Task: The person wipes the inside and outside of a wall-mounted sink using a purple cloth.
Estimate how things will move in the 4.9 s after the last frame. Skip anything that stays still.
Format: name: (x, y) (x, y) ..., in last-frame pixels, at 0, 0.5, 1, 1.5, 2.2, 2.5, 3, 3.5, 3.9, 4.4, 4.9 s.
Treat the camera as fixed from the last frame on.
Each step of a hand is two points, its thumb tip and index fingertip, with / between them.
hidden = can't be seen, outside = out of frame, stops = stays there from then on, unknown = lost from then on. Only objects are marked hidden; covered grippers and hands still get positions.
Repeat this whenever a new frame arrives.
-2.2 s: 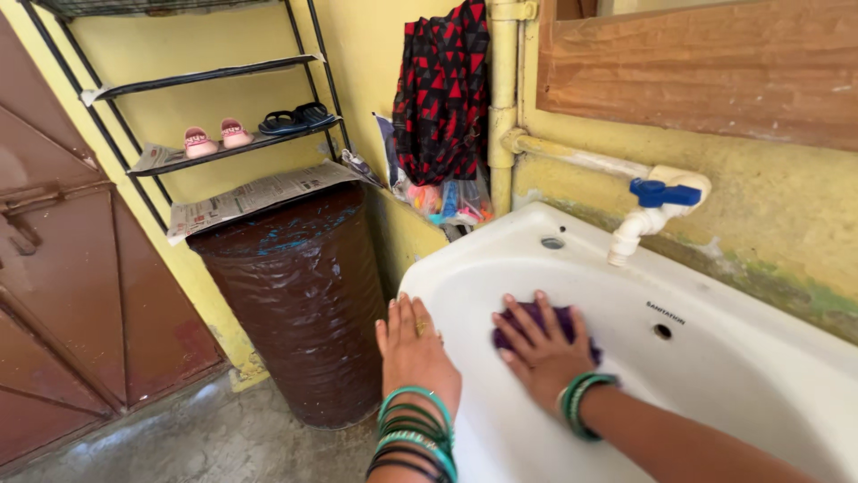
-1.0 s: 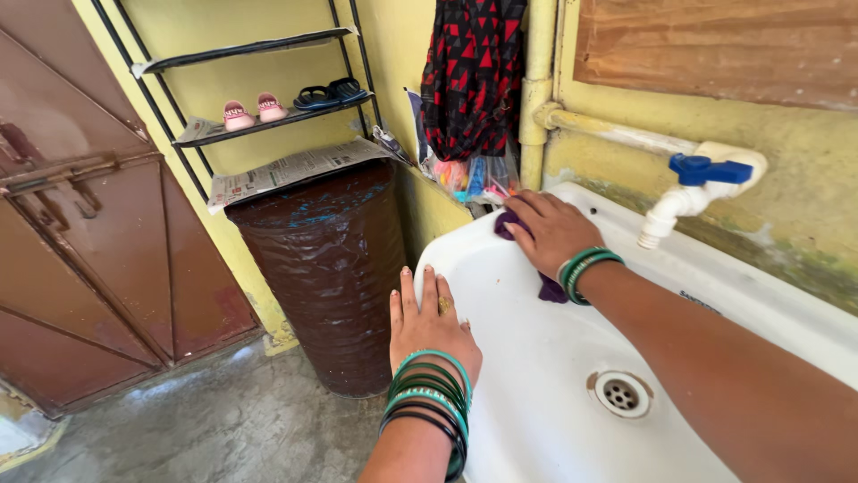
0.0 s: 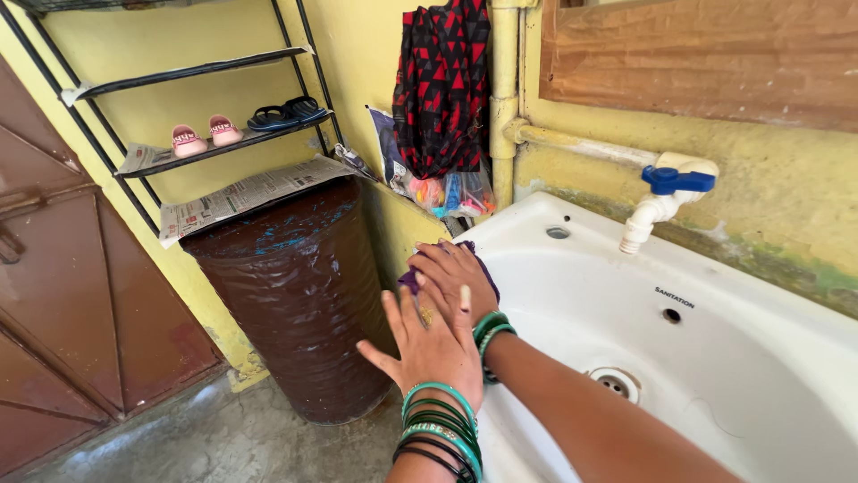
purple cloth: (449, 272) (518, 426) outside outside outside outside outside outside outside outside outside
left hand: (462, 308)/(424, 289) (472, 318)/(438, 284) (483, 337)/(479, 313) outside outside outside outside outside (526, 425)/(533, 450) (449, 366)/(487, 362) (416, 367)/(417, 330)
right hand: (423, 280)/(417, 260) (531, 448)/(508, 405) (532, 481)/(561, 474) outside outside outside outside outside outside outside outside

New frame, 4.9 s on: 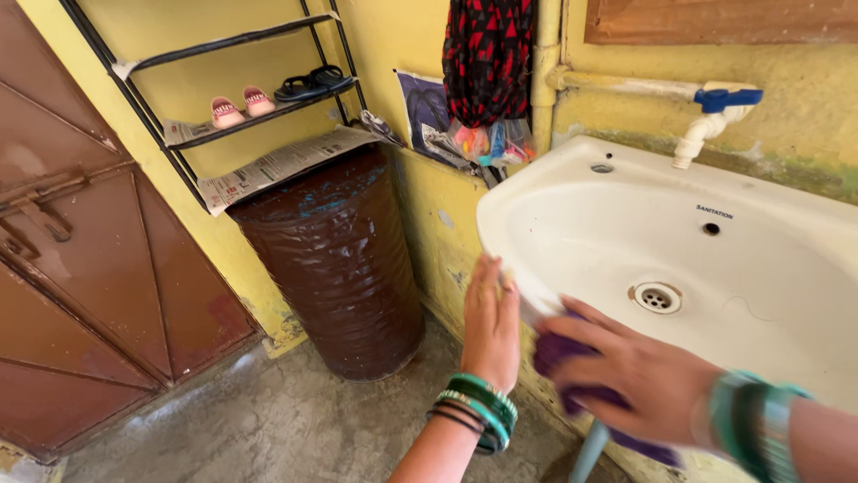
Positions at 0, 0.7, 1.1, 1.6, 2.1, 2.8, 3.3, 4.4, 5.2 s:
purple cloth: (587, 378) (651, 297) (606, 325) (552, 317) (497, 225) (631, 205) (815, 247) (689, 322) (607, 312)
left hand: (508, 280)/(496, 256) (536, 280)/(492, 242) (531, 279)/(503, 244) (530, 251)/(494, 241) (548, 249)/(500, 223) (544, 273)/(505, 235) (553, 268)/(517, 231) (554, 283)/(550, 276) (539, 267)/(534, 248)
right hand: (593, 402)/(566, 388) (650, 304)/(622, 266) (591, 320)/(589, 287) (556, 331)/(554, 308) (493, 246)/(490, 201) (615, 218)/(642, 176) (807, 234)/(853, 235) (647, 336)/(643, 298) (585, 329)/(572, 304)

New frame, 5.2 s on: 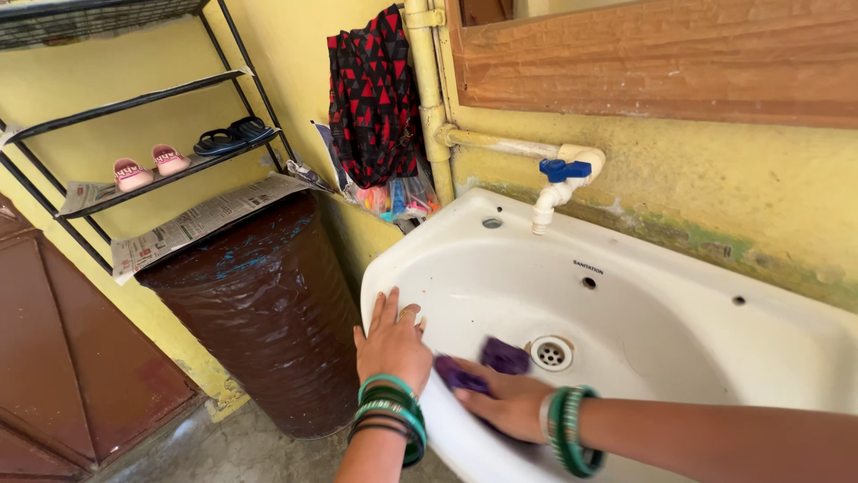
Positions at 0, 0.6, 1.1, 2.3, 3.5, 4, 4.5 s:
purple cloth: (483, 368) (550, 412) (479, 327) (421, 286) (551, 340) (480, 328) (474, 359)
left hand: (415, 329)/(415, 308) (415, 322)/(412, 309) (406, 320)/(411, 301) (397, 297)/(361, 276) (418, 340)/(422, 313) (413, 324)/(439, 318) (431, 307)/(425, 286)
right hand: (456, 390)/(457, 360) (516, 373)/(513, 341) (446, 310)/(470, 278) (380, 301)/(359, 272) (499, 369)/(510, 315) (440, 356)/(440, 319) (443, 356)/(445, 335)

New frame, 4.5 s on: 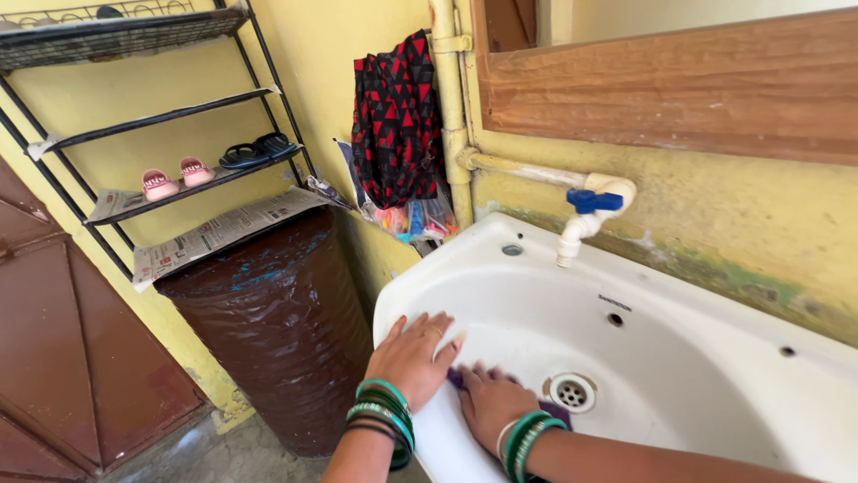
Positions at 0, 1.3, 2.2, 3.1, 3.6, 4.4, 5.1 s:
purple cloth: (499, 396) (502, 426) (586, 393) (575, 414) (508, 387) (464, 361) (557, 267)
left hand: (456, 339)/(448, 315) (456, 330)/(443, 314) (459, 338)/(446, 322) (456, 330)/(448, 316) (457, 333)/(442, 308) (442, 309)/(417, 260) (447, 321)/(424, 288)
right hand: (466, 391)/(467, 367) (506, 460)/(479, 423) (529, 423)/(533, 375) (553, 451)/(528, 404) (479, 387)/(476, 349) (407, 368)/(408, 321) (519, 274)/(536, 236)

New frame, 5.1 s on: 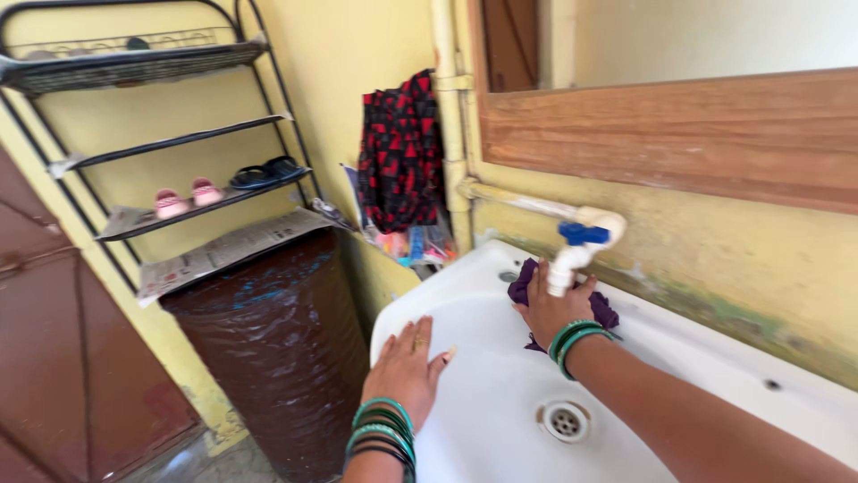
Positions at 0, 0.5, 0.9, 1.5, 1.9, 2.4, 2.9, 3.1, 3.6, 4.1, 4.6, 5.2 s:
purple cloth: (558, 301) (724, 364) (803, 449) outside outside outside outside outside outside (440, 452) outside outside
left hand: (445, 352)/(424, 317) (460, 363)/(443, 329) (474, 403)/(462, 376) outside outside outside outside outside outside outside outside outside
right hand: (519, 307)/(537, 269) (683, 367)/(711, 312) (721, 450)/(765, 375) outside outside outside outside outside outside outside outside outside

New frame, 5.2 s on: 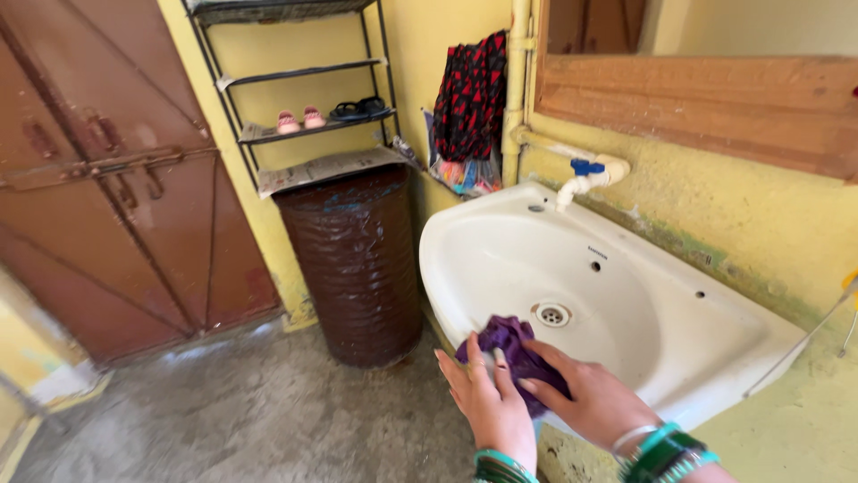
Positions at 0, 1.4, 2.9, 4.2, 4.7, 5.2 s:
purple cloth: (512, 356) (441, 271) (432, 251) (547, 230) (562, 312) (543, 297)
left hand: (499, 359)/(468, 333) (461, 293)/(410, 269) (441, 269)/(401, 242) (553, 261)/(562, 213) (549, 298)/(553, 296) (465, 291)/(467, 285)
right hand: (521, 384)/(526, 339) (492, 399)/(510, 341) (456, 377)/(470, 336) (431, 329)/(462, 303) (434, 341)/(463, 309) (544, 327)/(537, 308)

